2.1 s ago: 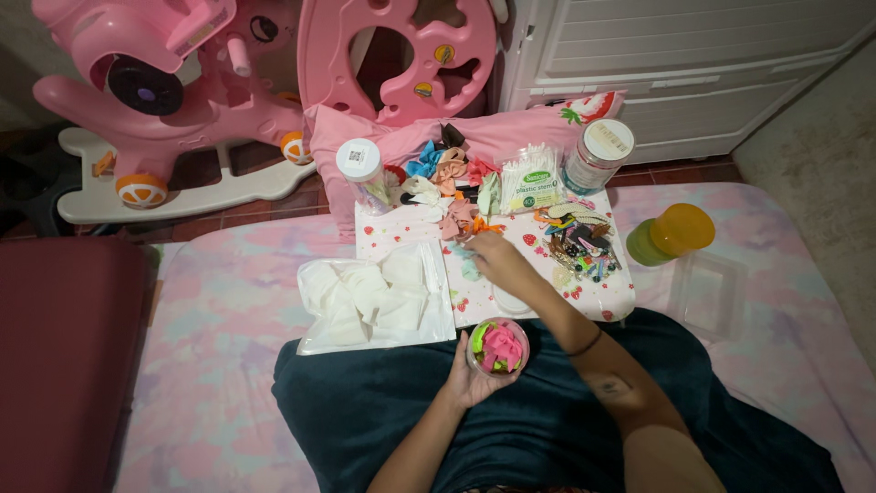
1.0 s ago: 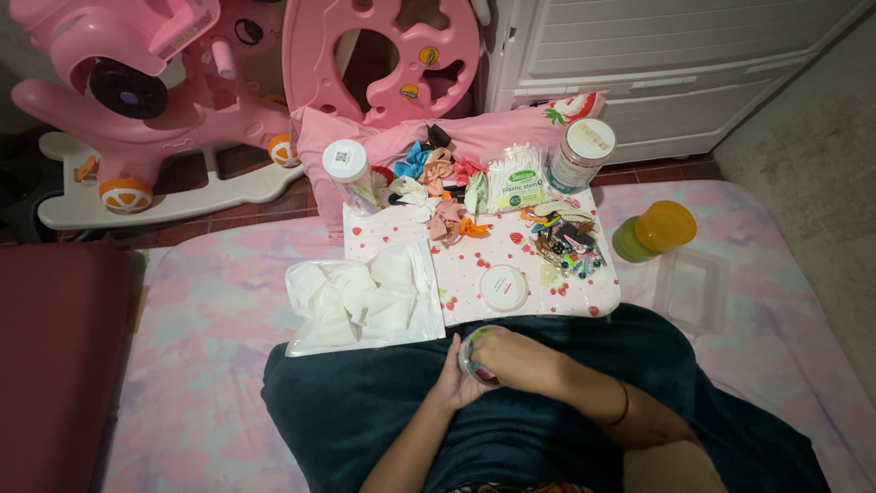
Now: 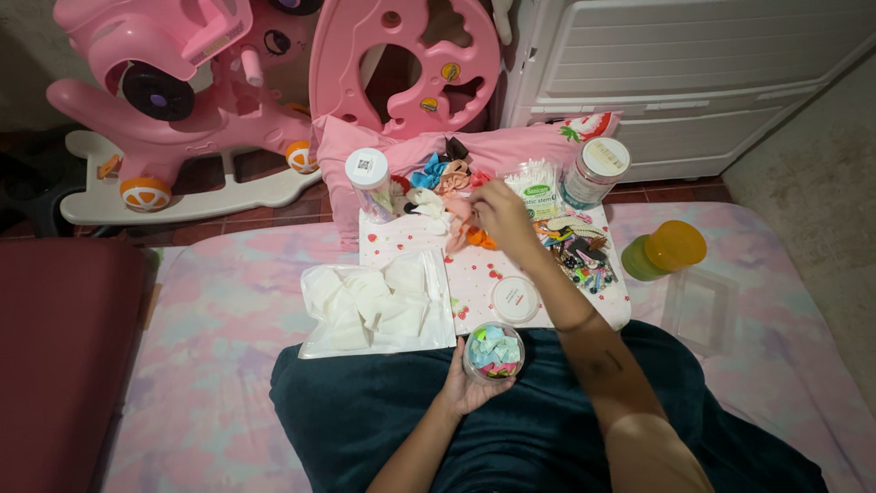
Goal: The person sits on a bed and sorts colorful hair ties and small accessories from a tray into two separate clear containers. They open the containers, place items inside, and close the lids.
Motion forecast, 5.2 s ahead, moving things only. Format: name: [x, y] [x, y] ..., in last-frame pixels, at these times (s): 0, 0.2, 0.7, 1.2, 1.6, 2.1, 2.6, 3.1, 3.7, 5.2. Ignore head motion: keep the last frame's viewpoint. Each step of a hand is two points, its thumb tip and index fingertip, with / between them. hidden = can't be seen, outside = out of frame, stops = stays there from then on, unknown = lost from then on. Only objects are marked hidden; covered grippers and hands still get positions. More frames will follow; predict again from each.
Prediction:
pale blue hair bow: [493, 348] [492, 347] [474, 358] hidden hidden hidden hidden hidden hidden hidden
dusty pink hair bow: [458, 222] [480, 223] [490, 340] [494, 349] [495, 354] [495, 354] [494, 360] [499, 368] [506, 377] hidden
orange hair bow: [479, 238] [479, 238] [479, 238] [479, 238] [477, 227] [487, 229] [517, 325] [496, 336] [497, 353] [482, 352]
pale green hair bow: [493, 204] [493, 204] [493, 204] [493, 204] [493, 204] [493, 204] [493, 204] [493, 204] [493, 204] [479, 329]
right hand: [478, 205]/[474, 200] [509, 225]/[495, 213] [508, 345]/[492, 331] [497, 380]/[497, 375] [480, 249]/[477, 235] [490, 246]/[489, 224] [527, 346]/[515, 321] [487, 373]/[485, 366] [488, 237]/[491, 233] [493, 348]/[492, 339]

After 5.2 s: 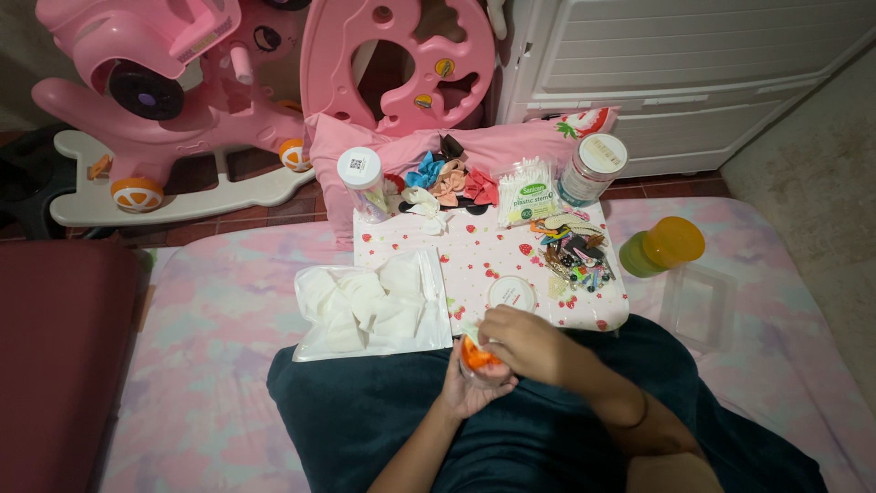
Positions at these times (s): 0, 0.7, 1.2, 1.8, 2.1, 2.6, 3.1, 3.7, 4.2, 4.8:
orange hair bow: [478, 356] [471, 344] [474, 379] [475, 380] [477, 377] [474, 373] hidden hidden hidden hidden
pale green hair bow: [474, 334] [469, 351] [482, 366] [481, 364] [484, 363] [482, 363] [482, 366] [481, 371] stops
white hair bow: [424, 208] [424, 208] [420, 201] [429, 200] [480, 214] [511, 350] [472, 341] [477, 360] [483, 356] [484, 352]
right hand: [489, 351]/[488, 342] [480, 385]/[468, 372] [431, 236]/[430, 220] [447, 231]/[441, 217] [482, 236]/[481, 221] [523, 360]/[510, 348] [476, 378]/[463, 358] [474, 359]/[471, 347] [469, 191]/[467, 175] [474, 192]/[471, 176]

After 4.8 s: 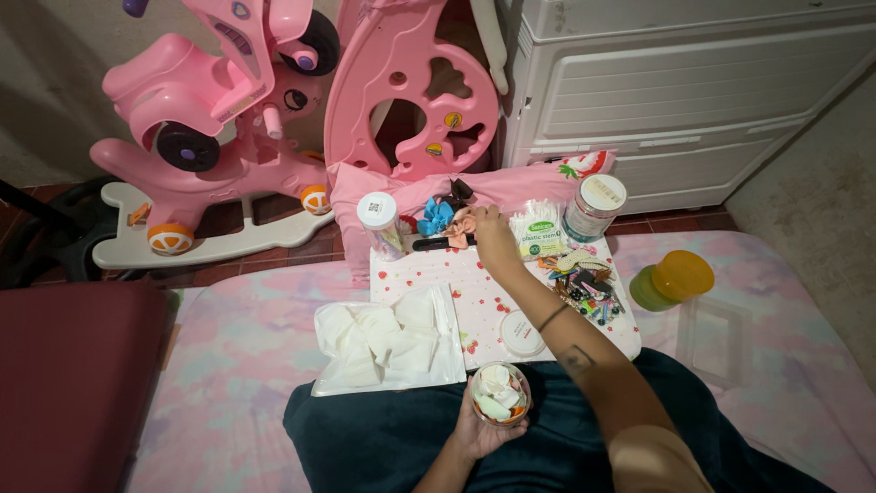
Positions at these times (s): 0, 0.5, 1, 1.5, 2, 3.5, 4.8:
white hair bow: [498, 385] [499, 383] hidden hidden hidden [507, 412] hidden
coral pink hair bow: hidden [483, 291] [495, 394] [494, 407] hidden [496, 391] [482, 382]
peach hair bow: [460, 227] [460, 227] [460, 227] [460, 227] [460, 227] [457, 228] [507, 365]
right hand: [484, 229]/[480, 214] [503, 281]/[500, 272] [498, 399]/[489, 382] [491, 413]/[488, 400] [499, 426]/[494, 421] [461, 245]/[453, 238] [504, 366]/[491, 341]

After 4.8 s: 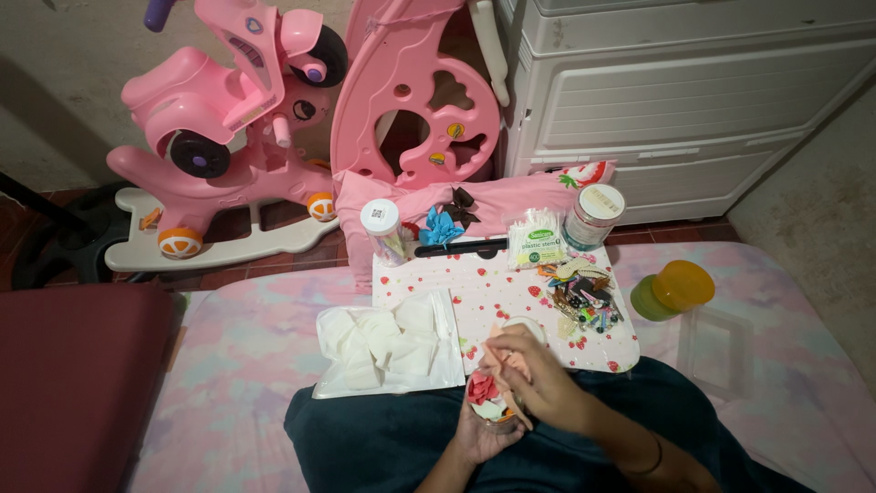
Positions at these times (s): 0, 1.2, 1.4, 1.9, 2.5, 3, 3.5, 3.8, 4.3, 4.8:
coral pink hair bow: [482, 388] [497, 375] [493, 375] [499, 378] [507, 381] [512, 385] [510, 378] [508, 374] hidden hidden
peach hair bow: [505, 367] [483, 394] [484, 398] [483, 395] [481, 392] [485, 396] [484, 390] [484, 386] [472, 380] [490, 375]
bright blue hair bow: [439, 227] [439, 227] [439, 227] [439, 227] [439, 227] [426, 229] [459, 245] [490, 276] [482, 361] [486, 391]
right hand: [503, 369]/[490, 343] [522, 431]/[491, 407] [519, 415]/[497, 406] [488, 412]/[485, 408] [486, 352]/[476, 343] [434, 245]/[418, 223] [465, 246]/[466, 231] [505, 284]/[508, 269] [502, 386]/[486, 368] [508, 407]/[500, 396]

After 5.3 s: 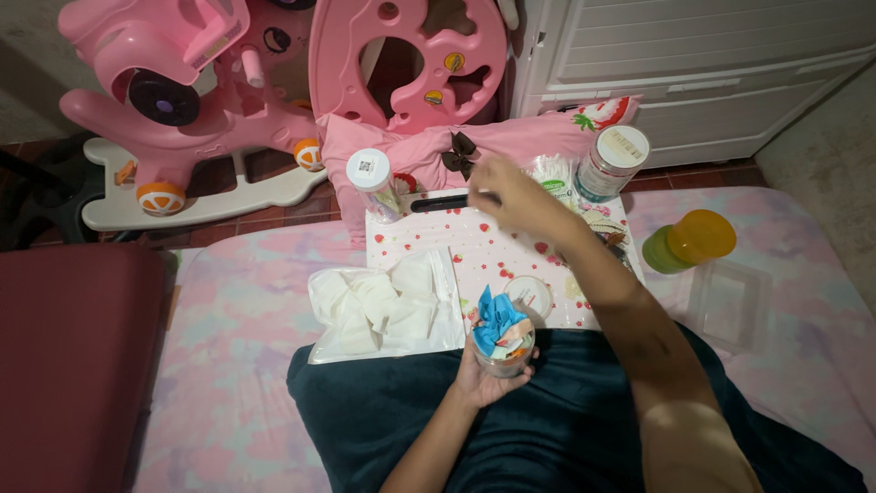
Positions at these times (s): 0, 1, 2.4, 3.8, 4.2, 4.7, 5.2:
clear jar with teal and white label: [502, 344] [490, 345] [480, 329] [483, 348] [476, 341] [497, 347] [476, 294]
white round jar lid: [528, 297] [528, 297] [528, 297] [493, 327] [511, 331] [537, 326] [506, 267]
bright blue hair bow: [494, 319] [482, 331] [481, 306] hidden hidden hidden hidden
dark brown hair bow: [460, 155] [470, 303] [481, 332] hidden hidden hidden hidden
left hand: [473, 323]/[528, 332] [462, 325]/[513, 329] [447, 314]/[501, 314] [457, 325]/[504, 322] [450, 348]/[456, 315] [521, 389]/[469, 339] [489, 342]/[433, 303]
right hand: [478, 210]/[480, 203] [502, 316]/[493, 307] [535, 297]/[535, 272] [492, 370]/[462, 341] [501, 348]/[492, 310] [550, 316]/[514, 299] [503, 266]/[501, 230]

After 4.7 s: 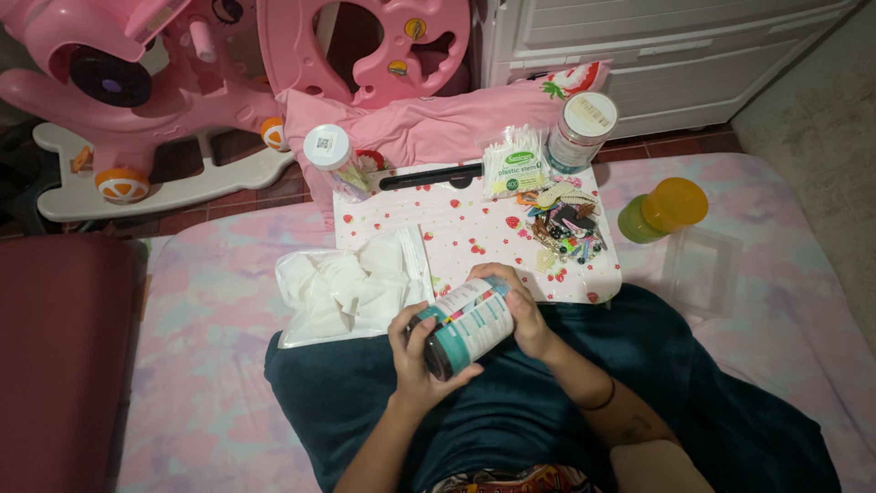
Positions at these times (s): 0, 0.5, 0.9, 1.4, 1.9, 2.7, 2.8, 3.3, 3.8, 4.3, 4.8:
clear jar with teal and white label: [463, 326] [442, 274] [392, 178] [391, 168] stops
white round jar lid: [501, 304] [469, 245] [384, 160] stops
orange translucent container: [673, 205] [673, 205] [673, 205] [673, 205] [673, 205] [679, 199] [676, 198] [666, 199] [531, 271] [510, 291] [641, 272]
left hand: [485, 367]/[429, 320] [452, 322]/[390, 285] [446, 325]/[393, 288] [445, 332]/[418, 299] [503, 344]/[490, 310] [496, 354]/[487, 323] [498, 354]/[487, 324] [529, 361]/[512, 312] [554, 340]/[501, 267] [481, 303]/[477, 259] [583, 357]/[562, 290]
right hand: [511, 293]/[477, 277] [464, 245]/[463, 207] [372, 188]/[384, 146] [421, 226]/[426, 180] [672, 209]/[686, 202] [644, 189]/[702, 182] [644, 190]/[695, 183] [697, 203]/[691, 178] [563, 282]/[529, 229] [509, 330]/[514, 266] [630, 295]/[665, 251]

